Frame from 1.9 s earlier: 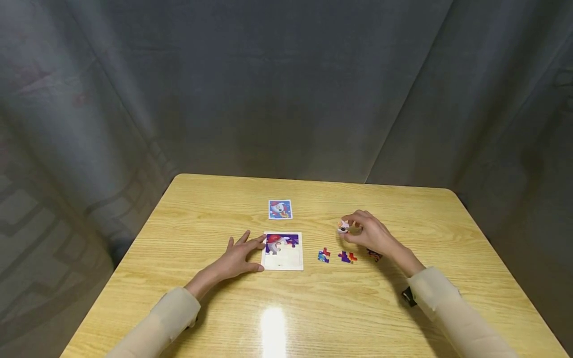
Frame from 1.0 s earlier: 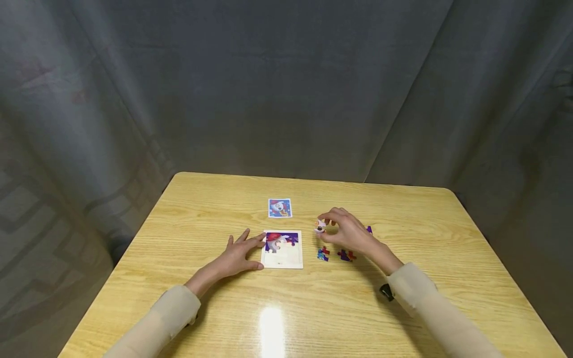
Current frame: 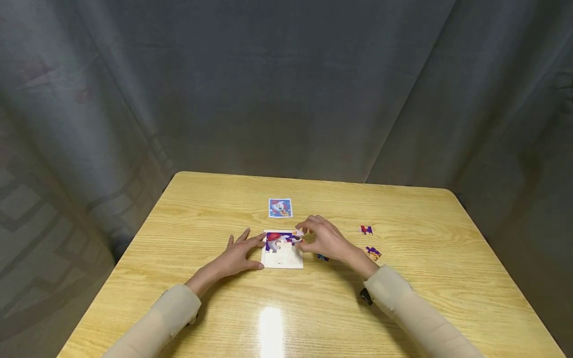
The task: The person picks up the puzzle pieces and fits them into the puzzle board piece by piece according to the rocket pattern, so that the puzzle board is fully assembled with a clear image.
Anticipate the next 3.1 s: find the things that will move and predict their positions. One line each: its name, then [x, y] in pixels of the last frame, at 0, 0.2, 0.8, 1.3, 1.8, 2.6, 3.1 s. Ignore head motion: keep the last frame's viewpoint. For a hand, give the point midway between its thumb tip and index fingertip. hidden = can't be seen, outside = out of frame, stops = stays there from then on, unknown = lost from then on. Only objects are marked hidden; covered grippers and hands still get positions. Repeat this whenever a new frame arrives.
white puzzle piece with black spot: [298, 236] [294, 238] [289, 243] [284, 244] stops
right hand: [299, 240] [295, 242] [289, 248] [285, 249] stops

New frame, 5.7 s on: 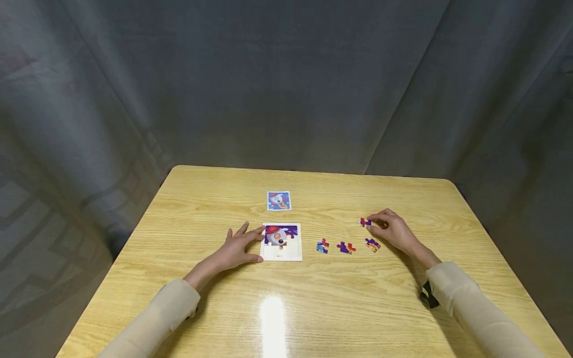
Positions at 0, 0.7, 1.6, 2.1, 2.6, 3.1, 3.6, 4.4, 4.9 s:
red and purple puzzle piece: [366, 222] [366, 222] [362, 223] [354, 227] [343, 229] [329, 230] [318, 231] [306, 236] [298, 236]
right hand: [373, 225] [373, 226] [372, 228] [363, 231] [351, 233] [337, 235] [325, 237] [312, 240] [303, 241]

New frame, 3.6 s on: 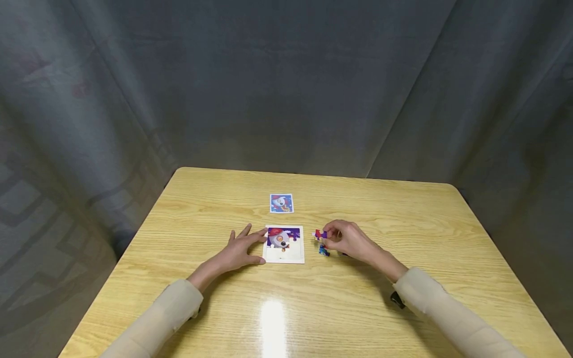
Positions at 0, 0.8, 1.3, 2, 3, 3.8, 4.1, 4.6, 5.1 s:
red and purple puzzle piece: [321, 234] [309, 238] [300, 238] [297, 240] stops
right hand: [327, 239] [314, 243] [306, 244] [302, 245] [299, 246] [298, 246] [298, 246] [301, 242] [326, 235]

